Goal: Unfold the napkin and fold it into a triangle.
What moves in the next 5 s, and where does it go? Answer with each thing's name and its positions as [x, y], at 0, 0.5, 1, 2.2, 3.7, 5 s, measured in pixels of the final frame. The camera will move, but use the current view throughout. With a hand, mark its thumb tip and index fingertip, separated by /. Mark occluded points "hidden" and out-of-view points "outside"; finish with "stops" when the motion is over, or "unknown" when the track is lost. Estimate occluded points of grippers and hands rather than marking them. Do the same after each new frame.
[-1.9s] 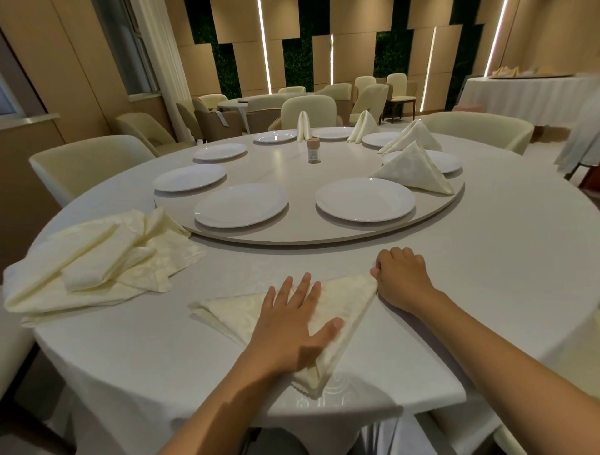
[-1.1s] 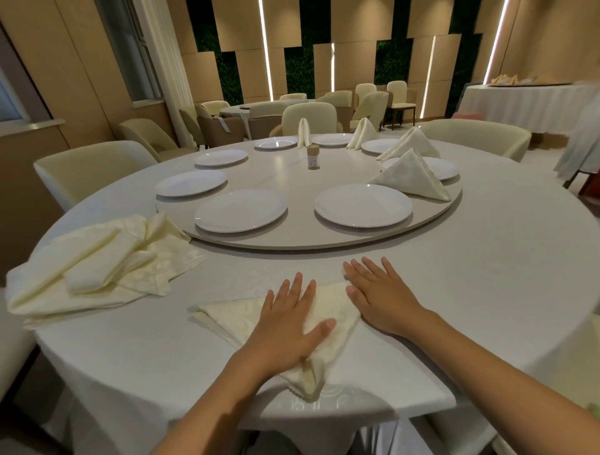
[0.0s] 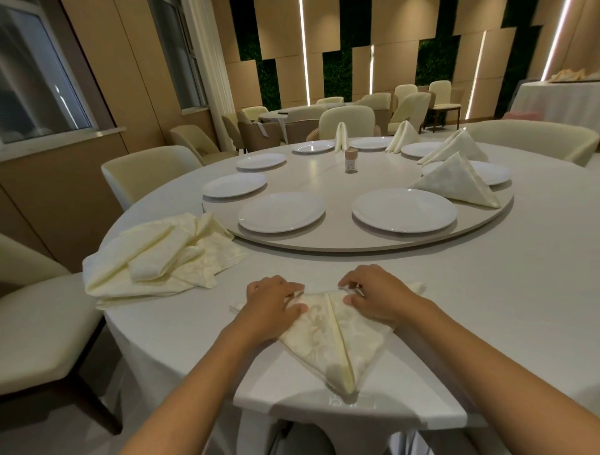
cream cloth napkin: [330, 330] [329, 276] [322, 330] [305, 338] [318, 363] [284, 339]
left hand: [307, 297]/[307, 284] [307, 238]/[300, 237] [301, 363]/[297, 347] [331, 386]/[337, 359] [306, 360]/[311, 324] [270, 356]/[272, 366]
right hand: [343, 293]/[338, 282] [340, 238]/[344, 233] [336, 367]/[341, 357] [358, 368]/[359, 366] [315, 323]/[299, 300] [328, 317]/[311, 304]

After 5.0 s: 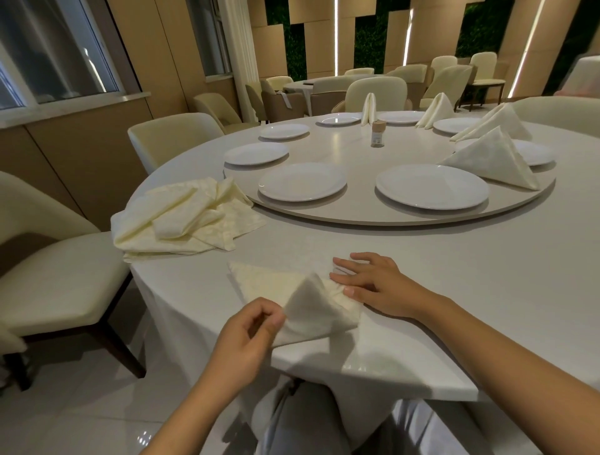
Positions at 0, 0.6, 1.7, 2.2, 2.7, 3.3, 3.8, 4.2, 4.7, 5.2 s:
cream cloth napkin: [298, 302] [284, 295] [280, 297] [283, 298] [284, 295] [280, 289] [296, 277] [320, 282] [328, 283] [318, 281]
left hand: [285, 314]/[286, 324] [250, 281]/[238, 273] [308, 295]/[323, 269] [292, 292]/[304, 263] [273, 301]/[284, 286] [268, 298]/[281, 300] [280, 269]/[272, 284] [309, 246]/[299, 243] [331, 277]/[325, 246] [293, 280]/[289, 273]
right hand: [343, 286]/[327, 273] [336, 279]/[347, 296] [335, 273]/[351, 285] [323, 290]/[315, 261] [324, 290]/[315, 262] [313, 307]/[306, 293] [325, 274]/[314, 266] [353, 264]/[350, 259] [349, 277]/[344, 251] [351, 280]/[352, 273]

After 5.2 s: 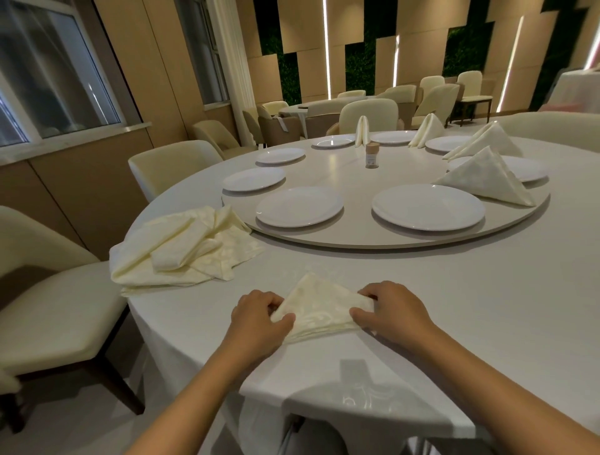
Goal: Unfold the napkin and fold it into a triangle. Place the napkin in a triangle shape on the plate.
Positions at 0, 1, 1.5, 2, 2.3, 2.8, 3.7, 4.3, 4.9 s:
cream cloth napkin: [319, 310] [376, 209] [363, 194] [361, 199] [361, 200] [480, 175] stops
left hand: [293, 309]/[289, 302] [357, 200]/[362, 198] [360, 167]/[363, 172] [363, 171]/[365, 179] [357, 170]/[361, 175] [357, 230]/[350, 217] [349, 230]/[340, 220] [353, 250]/[356, 228] [330, 233]/[324, 211]
right hand: [352, 307]/[353, 299] [383, 222]/[388, 204] [357, 207]/[368, 194] [346, 213]/[374, 191] [346, 218]/[378, 196] [381, 233]/[379, 221] [372, 243]/[378, 223] [380, 244]/[372, 225] [367, 252]/[362, 228]

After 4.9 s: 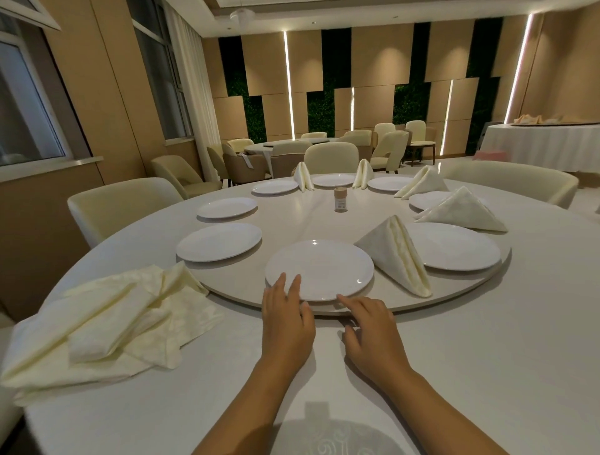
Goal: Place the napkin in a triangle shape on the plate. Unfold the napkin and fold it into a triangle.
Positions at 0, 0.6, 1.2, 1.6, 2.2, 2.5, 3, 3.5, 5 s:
cream cloth napkin: [117, 321] [117, 321] [117, 321] [117, 321] [130, 313] [170, 328] [240, 378] [303, 398] [296, 296]
left hand: [301, 300]/[294, 273] [301, 306]/[294, 281] [330, 318]/[332, 292] [332, 317]/[331, 294] [176, 350]/[180, 354] [264, 384]/[271, 393] [222, 368]/[212, 342] [312, 379]/[308, 398] [226, 168]/[217, 193]
right hand: [345, 323]/[337, 293] [330, 327]/[326, 294] [341, 319]/[343, 295] [355, 316]/[357, 302] [313, 352]/[307, 336] [305, 358]/[294, 350] [304, 387]/[283, 381] [406, 360]/[392, 348] [395, 239]/[389, 248]

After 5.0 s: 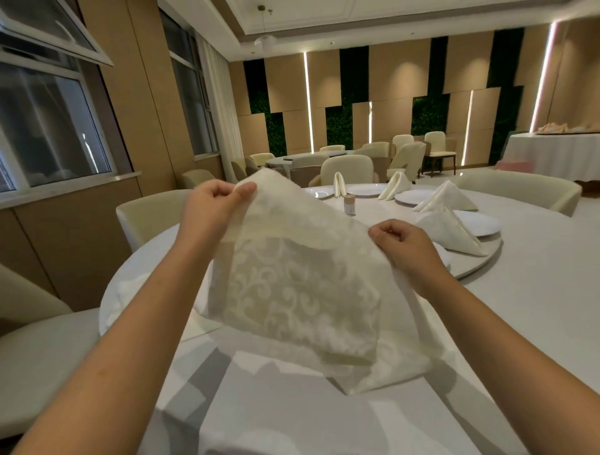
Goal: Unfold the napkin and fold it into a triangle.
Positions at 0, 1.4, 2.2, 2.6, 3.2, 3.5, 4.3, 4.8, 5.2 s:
cream cloth napkin: [305, 281] [362, 296] [346, 365] [352, 362] [328, 389] [332, 385] [333, 358] [336, 345] [330, 335]
left hand: [254, 178]/[248, 194] [340, 263]/[338, 257] [320, 441]/[320, 374] [312, 388]/[302, 398] [274, 352]/[265, 357] [317, 403]/[324, 397] [314, 288]/[307, 304] [318, 281]/[314, 272] [316, 263]/[314, 258]
right hand: [371, 227]/[366, 234] [399, 255]/[399, 254] [393, 445]/[374, 397] [398, 392]/[411, 400] [357, 371]/[358, 357] [345, 418]/[346, 405] [358, 298]/[374, 304] [362, 288]/[366, 296] [353, 274]/[357, 276]

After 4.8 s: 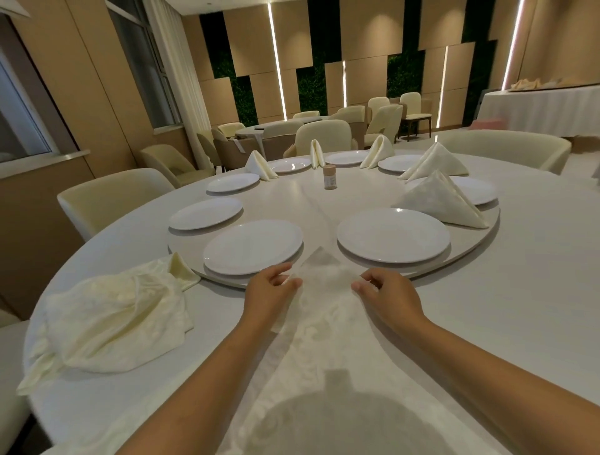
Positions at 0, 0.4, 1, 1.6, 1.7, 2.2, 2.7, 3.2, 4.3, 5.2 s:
cream cloth napkin: [328, 361] [321, 351] [317, 329] [316, 338] [314, 339] [305, 346] [312, 341] [308, 351] [355, 358] [360, 357]
left hand: [300, 277]/[294, 266] [296, 257]/[294, 250] [282, 235]/[284, 238] [299, 365]/[293, 336] [302, 387]/[293, 341] [189, 393]/[186, 355] [141, 400]/[125, 407] [117, 423]/[127, 389] [259, 298]/[259, 320] [260, 285]/[256, 288]
right hand: [354, 281]/[360, 290] [343, 266]/[347, 268] [328, 242]/[336, 251] [312, 333]/[306, 332] [308, 357]/[301, 340] [314, 379]/[305, 341] [276, 404]/[265, 387] [263, 431]/[265, 435] [285, 394]/[286, 368] [284, 399]/[278, 372]

